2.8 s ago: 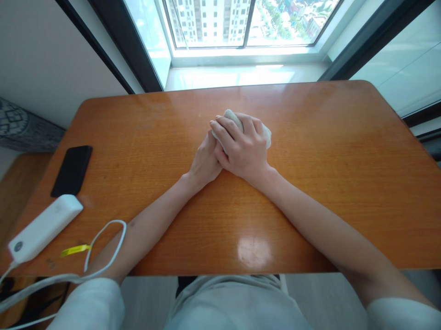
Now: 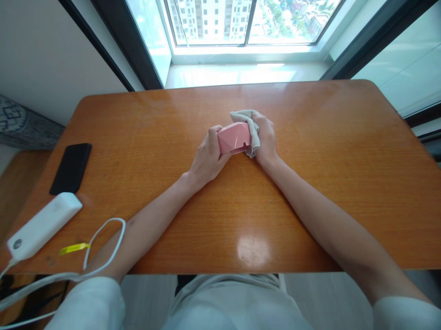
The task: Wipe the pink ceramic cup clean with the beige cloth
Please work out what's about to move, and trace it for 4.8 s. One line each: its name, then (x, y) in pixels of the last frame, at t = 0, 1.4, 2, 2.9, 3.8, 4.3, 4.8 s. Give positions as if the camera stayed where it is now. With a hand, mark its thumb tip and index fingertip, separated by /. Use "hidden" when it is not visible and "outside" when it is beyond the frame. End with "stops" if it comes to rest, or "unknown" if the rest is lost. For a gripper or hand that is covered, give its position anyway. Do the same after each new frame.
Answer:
pink ceramic cup: (234, 138) (222, 142) (233, 138) (234, 139) (231, 136) stops
beige cloth: (250, 129) (232, 125) (249, 128) (246, 129) stops
left hand: (231, 149)/(224, 132) (234, 146)/(226, 131) (232, 147)/(224, 131) (238, 150)/(234, 121) (231, 146)/(228, 121) stops
right hand: (255, 110)/(235, 117) (224, 130)/(213, 122) (254, 114)/(235, 116) (251, 117)/(233, 123) (252, 121)/(235, 115) (257, 119)/(238, 113) (255, 124)/(238, 114)

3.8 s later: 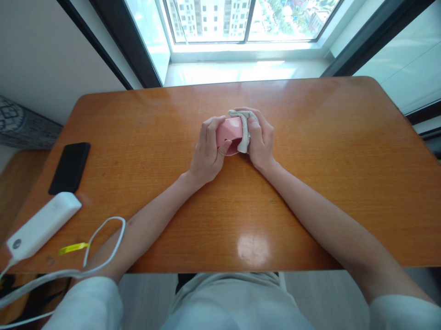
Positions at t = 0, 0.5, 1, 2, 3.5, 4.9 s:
left hand: (231, 144)/(228, 118) (228, 141)/(226, 118) (235, 147)/(228, 118) (226, 138)/(223, 121) (225, 138)/(224, 123) (224, 135)/(222, 126)
right hand: (252, 118)/(234, 113) (257, 116)/(238, 111) (255, 122)/(238, 112) (259, 119)/(240, 107) stops

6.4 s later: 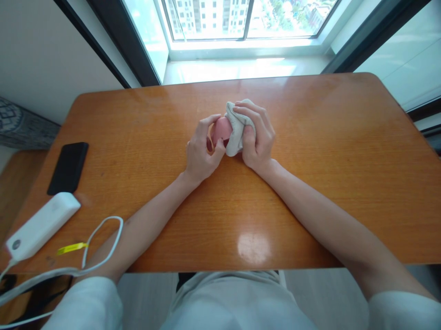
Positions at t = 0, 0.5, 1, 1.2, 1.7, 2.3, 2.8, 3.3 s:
pink ceramic cup: (221, 132) (220, 136) (223, 130) (223, 131) (213, 137) (205, 137) (199, 137) hidden
beige cloth: (237, 126) (236, 125) (239, 121) (238, 122) (228, 131) (220, 129) (216, 129) (216, 132)
left hand: (226, 137)/(220, 119) (231, 142)/(225, 116) (221, 132)/(217, 122) (221, 133)/(215, 125) (227, 135)/(217, 119) (216, 126)/(215, 136) (214, 122)/(207, 137) (213, 125)/(208, 134)
right hand: (251, 128)/(233, 110) (244, 133)/(228, 115) (254, 119)/(239, 102) (253, 122)/(238, 104) (231, 143)/(218, 122) (219, 147)/(206, 124) stops

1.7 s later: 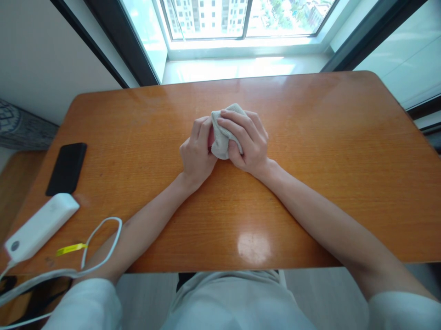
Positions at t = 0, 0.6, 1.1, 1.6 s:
pink ceramic cup: (212, 137) (204, 137) (198, 137) hidden
beige cloth: (227, 131) (219, 129) (214, 129) (214, 132)
left hand: (226, 135)/(216, 119) (215, 126)/(214, 136) (213, 122)/(206, 137) (212, 125)/(207, 134)
right hand: (230, 143)/(217, 122) (217, 147)/(204, 124) stops

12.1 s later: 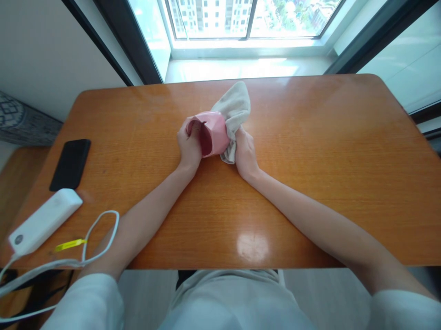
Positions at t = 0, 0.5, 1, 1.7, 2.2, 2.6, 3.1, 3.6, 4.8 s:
pink ceramic cup: (209, 134) (214, 138) (208, 129) (217, 131) (218, 133) (222, 134) (221, 135) hidden (221, 134)
beige cloth: (234, 115) (235, 127) (248, 131) (242, 121) (240, 125) (277, 132) (308, 195) (216, 156) (234, 210)
left hand: (198, 114)/(201, 123) (203, 116)/(204, 127) (201, 115)/(208, 117) (211, 130)/(212, 113) (211, 133)/(214, 116) (210, 132)/(214, 116) (214, 127)/(213, 111) (186, 146)/(198, 129) (185, 255)/(191, 255)
right hand: (241, 120)/(227, 141) (227, 134)/(227, 148) (272, 112)/(254, 129) (244, 114)/(238, 136) (247, 110)/(238, 133) (319, 119)/(290, 133) (332, 191)/(323, 176) (268, 184)/(240, 162) (288, 265)/(282, 265)

